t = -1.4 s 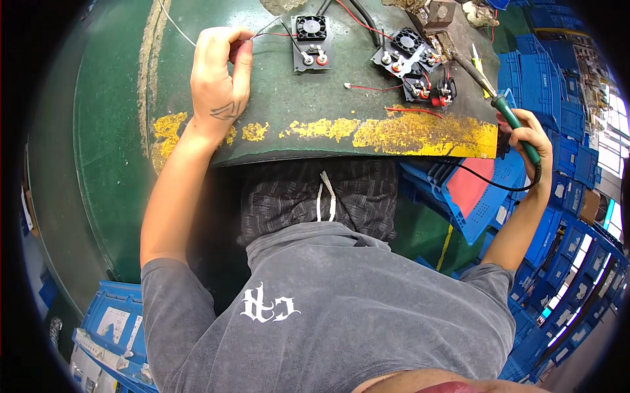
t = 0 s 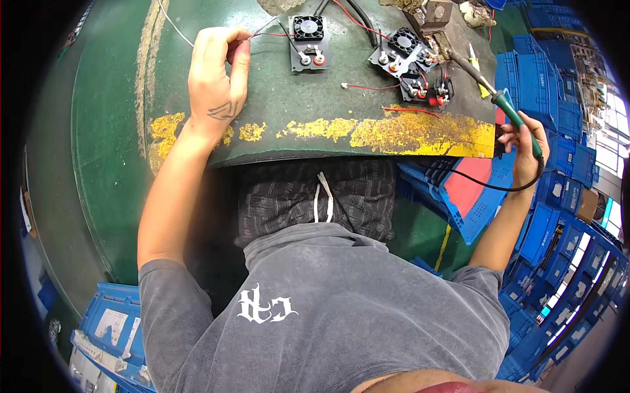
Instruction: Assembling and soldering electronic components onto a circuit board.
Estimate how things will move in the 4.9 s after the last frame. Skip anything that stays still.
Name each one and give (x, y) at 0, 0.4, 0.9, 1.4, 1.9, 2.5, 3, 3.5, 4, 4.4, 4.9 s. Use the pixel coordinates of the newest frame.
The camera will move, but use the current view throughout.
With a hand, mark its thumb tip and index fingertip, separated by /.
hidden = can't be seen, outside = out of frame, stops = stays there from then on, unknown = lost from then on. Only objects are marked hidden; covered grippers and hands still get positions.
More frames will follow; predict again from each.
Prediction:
green-handled soldering iron: (497, 97) (499, 97) (495, 96) (509, 126) (478, 98) (471, 97) (468, 96) (485, 101) (502, 100) (503, 101) (488, 95)
thin silver solder wire: hidden (180, 34) (180, 36) (179, 31) (145, 8) (193, 19) stops
black fan panel with terminals: (308, 43) (308, 43) (308, 43) (308, 43) (308, 43) (308, 43) (292, 40) (335, 68) (471, 88) (469, 99) (469, 99)
right hand: (524, 124)/(519, 111) (520, 132)/(519, 121) (519, 145)/(517, 137) (527, 170)/(529, 141) (502, 130)/(493, 110) (498, 133)/(488, 111) (494, 130)/(484, 111) (498, 138)/(495, 119) (502, 140)/(489, 130) (504, 140)/(490, 133) (510, 137)/(502, 113)

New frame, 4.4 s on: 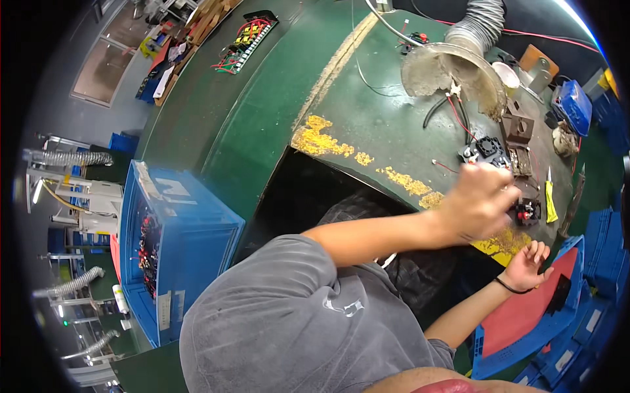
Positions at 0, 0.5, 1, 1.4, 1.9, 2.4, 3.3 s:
green-handled soldering iron: (564, 228) (550, 216) (549, 183) (547, 174) (544, 162) (534, 160) (529, 159)
left hand: (499, 212)/(509, 187) (254, 99)/(250, 91) (246, 117)/(242, 107) (248, 120)/(243, 110) (248, 124)/(244, 115) (240, 132)/(237, 120) (251, 132)/(248, 120)
right hand: (553, 268)/(543, 260) (557, 261)/(558, 236) (566, 221)/(563, 202) (559, 209)/(562, 191) (551, 204)/(549, 188) (536, 197)/(539, 179) (528, 197)/(532, 173)

